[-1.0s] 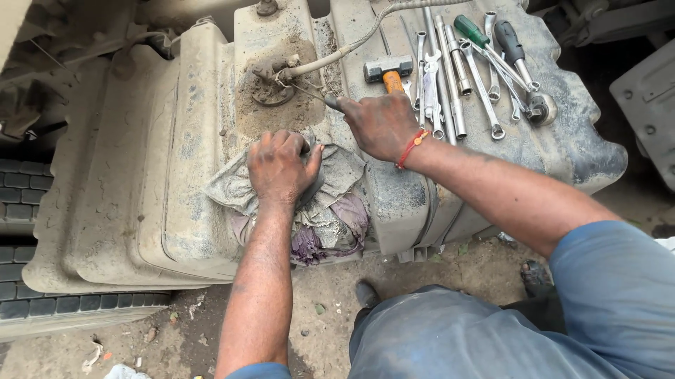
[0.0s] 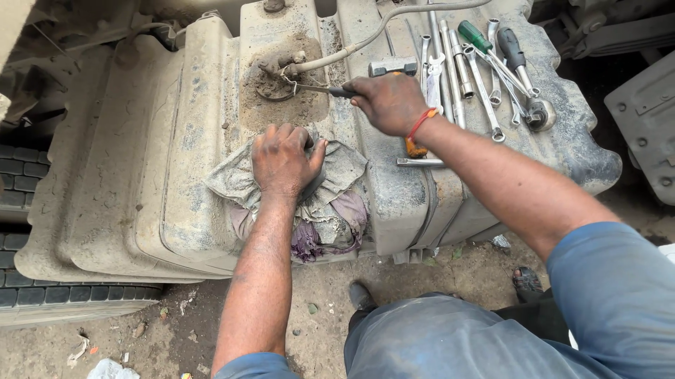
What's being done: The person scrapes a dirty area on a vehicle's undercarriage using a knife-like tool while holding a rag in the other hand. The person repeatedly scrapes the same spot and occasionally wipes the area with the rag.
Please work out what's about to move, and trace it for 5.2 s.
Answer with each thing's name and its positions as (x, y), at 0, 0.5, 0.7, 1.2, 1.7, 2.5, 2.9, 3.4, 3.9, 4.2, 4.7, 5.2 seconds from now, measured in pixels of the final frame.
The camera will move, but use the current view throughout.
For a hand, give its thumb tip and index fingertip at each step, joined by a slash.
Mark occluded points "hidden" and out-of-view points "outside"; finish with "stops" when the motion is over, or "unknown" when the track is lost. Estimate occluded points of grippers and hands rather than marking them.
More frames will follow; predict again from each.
knife with dark handle: (329, 91) (326, 90) (326, 86) (326, 98) (312, 90) (298, 98) (318, 104) (319, 129) (355, 81) (327, 103) (349, 78) (349, 138)
left hand: (323, 142)/(303, 150) (325, 143)/(304, 149) (326, 145)/(304, 149) (322, 147)/(300, 146) (318, 145)/(298, 148) (313, 146)/(293, 149) (309, 148)/(291, 150) (310, 144)/(292, 146) (311, 143)/(293, 148) stops
right hand: (349, 99)/(349, 90) (347, 102)/(348, 96) (349, 91)/(346, 86) (353, 101)/(344, 92) (339, 98)/(328, 89) (322, 110)/(306, 98) (350, 105)/(323, 105) (336, 144)/(323, 130) (362, 91)/(360, 81) (339, 111)/(330, 104) (366, 94)/(360, 87) (362, 134)/(350, 123)

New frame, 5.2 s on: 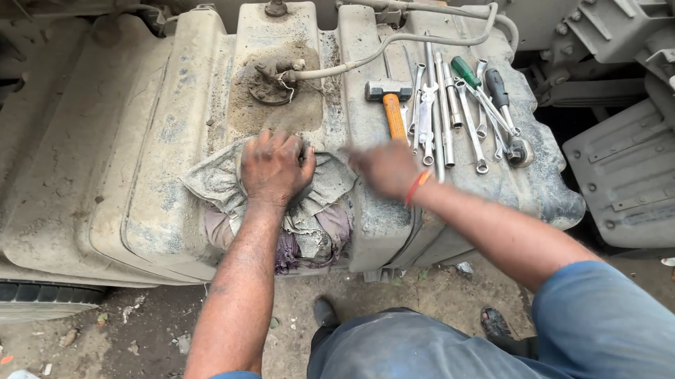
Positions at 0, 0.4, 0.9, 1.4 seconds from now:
knife with dark handle: (346, 153) (372, 133) (332, 113) (279, 84)
right hand: (360, 151)/(348, 139) (378, 151)/(369, 140) (355, 117)/(354, 113) (306, 74)/(293, 79)

